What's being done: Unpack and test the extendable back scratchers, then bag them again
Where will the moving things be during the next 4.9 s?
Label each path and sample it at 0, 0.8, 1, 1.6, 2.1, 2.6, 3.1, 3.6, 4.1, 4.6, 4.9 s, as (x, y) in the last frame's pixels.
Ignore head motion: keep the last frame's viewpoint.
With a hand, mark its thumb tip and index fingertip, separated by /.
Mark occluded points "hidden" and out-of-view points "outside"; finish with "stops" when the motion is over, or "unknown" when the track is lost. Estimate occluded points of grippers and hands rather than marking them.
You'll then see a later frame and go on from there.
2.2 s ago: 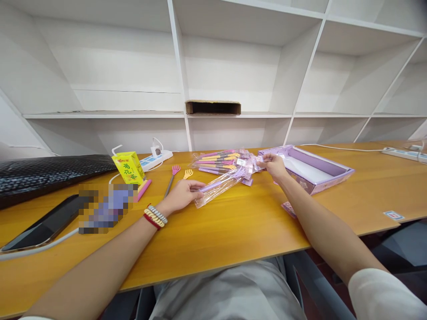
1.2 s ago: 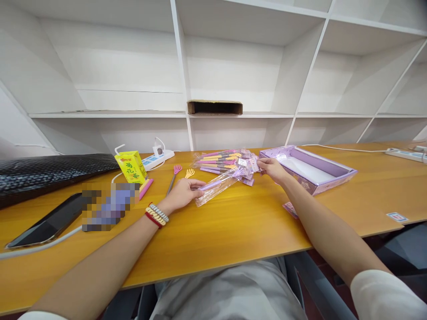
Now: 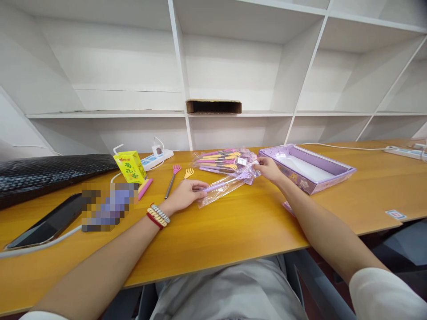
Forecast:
purple back scratcher in clear bag: (229, 180) (220, 171) (212, 169) (228, 168) (221, 153) (222, 154) (221, 154) (221, 154) (221, 154) hidden hidden
yellow claw back scratcher with metal shaft: (186, 177) (186, 177) (186, 177) (186, 177) hidden hidden hidden (184, 175) (189, 180) (191, 198) (189, 197)
left hand: (208, 195)/(210, 187) (209, 192)/(207, 187) (212, 189)/(209, 186) (203, 187)/(204, 181) (204, 154)/(201, 152) (206, 157)/(203, 159) (193, 178)/(192, 175) (188, 181)/(181, 180) (187, 185)/(182, 185) (197, 195)/(188, 201) (194, 195)/(187, 200)
right hand: (252, 166)/(254, 167) (257, 153)/(253, 156) (231, 179)/(233, 178) (265, 147)/(255, 151) (242, 151)/(245, 147) (242, 151)/(246, 153) (260, 168)/(262, 170) (259, 173)/(259, 171) (260, 172)/(261, 168) (254, 170)/(254, 168) (243, 179)/(241, 176)

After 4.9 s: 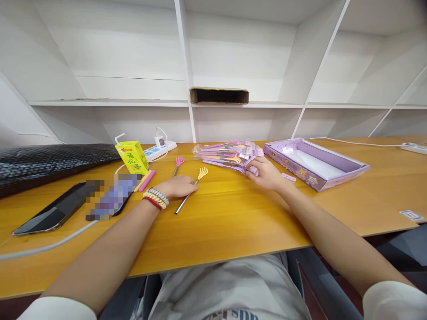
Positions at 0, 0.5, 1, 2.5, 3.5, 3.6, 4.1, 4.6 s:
yellow claw back scratcher with metal shaft: (192, 189) (218, 201) (227, 194) (233, 178) (234, 182) (234, 182) (231, 186) (235, 188)
yellow handle grip: (142, 180) hidden hidden (204, 176) (201, 179) (201, 180) (213, 186) (224, 189)
left hand: (197, 188)/(190, 193) (218, 187)/(214, 191) (159, 172)/(151, 173) (206, 179)/(209, 176) (206, 180)/(192, 185) (207, 182)/(192, 185) (221, 189)/(205, 188) (232, 193)/(216, 191)
right hand: (249, 173)/(246, 170) (230, 200)/(224, 198) (236, 192)/(232, 193) (244, 180)/(237, 181) (241, 183)/(243, 185) (240, 185)/(243, 186) (236, 189)/(238, 190) (240, 190)/(239, 190)

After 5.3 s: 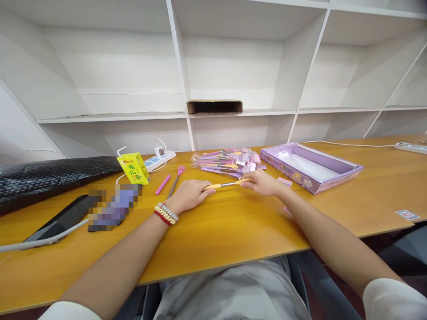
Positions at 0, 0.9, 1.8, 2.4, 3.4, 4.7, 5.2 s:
yellow claw back scratcher with metal shaft: (230, 184) (228, 186) (223, 190) stops
yellow handle grip: (211, 187) (214, 189) (210, 194) stops
small pink label card: (285, 181) (285, 181) (272, 184) (264, 185) (259, 180) stops
small pink label card: (288, 212) (288, 212) (288, 212) (288, 212) (266, 187) stops

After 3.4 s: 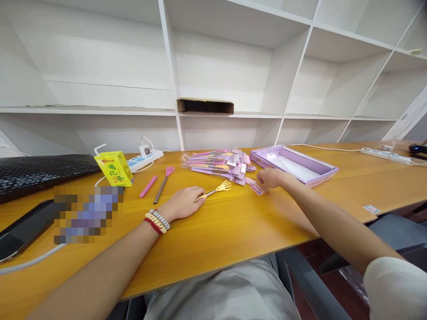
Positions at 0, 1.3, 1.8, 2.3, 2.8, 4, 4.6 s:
clear plastic bag: hidden hidden hidden (238, 166) (225, 187) (235, 160) (237, 163)
left hand: (206, 197)/(205, 198) (206, 198)/(205, 198) (206, 198)/(205, 197) (206, 197)/(204, 198) (207, 200)/(203, 200) (209, 189)/(208, 197) (207, 187)/(204, 199)
right hand: (266, 193)/(264, 187) (292, 175)/(295, 173) (293, 175)/(295, 173) (246, 164)/(245, 159) (226, 188)/(231, 188) (236, 168)/(248, 154) (243, 163)/(245, 163)

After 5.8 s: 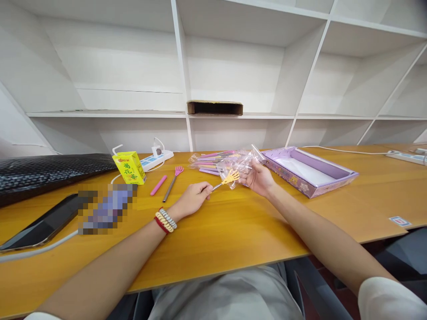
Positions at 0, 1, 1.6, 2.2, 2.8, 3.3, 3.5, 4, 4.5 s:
yellow claw back scratcher with metal shaft: (221, 185) (226, 185) (240, 172) (247, 172) (246, 166) (230, 176) (219, 187) (208, 198) (199, 194)
yellow handle grip: hidden hidden (221, 188) (227, 187) (231, 185) (230, 201) (234, 217) (230, 216) (222, 202)
clear plastic bag: (239, 166) (234, 171) (243, 163) (256, 162) (248, 164) (230, 181) (223, 194) (217, 205) (206, 195)
left hand: (213, 187)/(210, 198) (219, 192)/(216, 191) (216, 201)/(217, 198) (220, 199)/(221, 191) (223, 200)/(223, 186) (230, 221)/(231, 196) (235, 234)/(233, 210) (220, 208)/(227, 196) (210, 200)/(218, 185)
right hand: (250, 160)/(239, 161) (234, 175)/(231, 175) (245, 164)/(243, 165) (235, 177)/(231, 180) (225, 195)/(221, 197) (227, 210)/(228, 215) (231, 218)/(235, 220) (234, 215)/(240, 217) (240, 214)/(222, 191)

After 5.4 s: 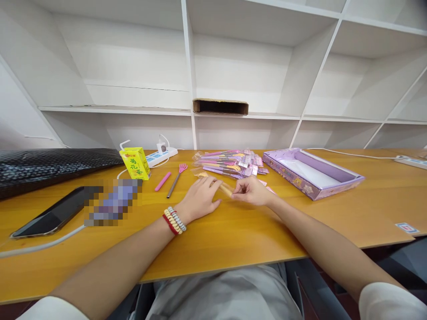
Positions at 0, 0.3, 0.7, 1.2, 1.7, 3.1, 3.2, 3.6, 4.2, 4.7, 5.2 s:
left hand: (221, 200)/(224, 185) (224, 198)/(226, 197) (219, 191)/(223, 189) (223, 196)/(226, 187) (222, 194)/(223, 192) (219, 193)/(227, 189) (219, 194)/(227, 189) (219, 192)/(225, 186) (220, 195)/(227, 191) (225, 196)/(217, 204) (229, 192)/(225, 193)
right hand: (232, 199)/(237, 197) (231, 199)/(232, 197) (241, 198)/(229, 187) (235, 199)/(233, 195) (236, 202)/(235, 196) (238, 195)/(236, 195) (239, 195)/(237, 196) (233, 184)/(235, 188) (231, 190)/(235, 193) (231, 186)/(235, 187) (227, 187)/(231, 189)

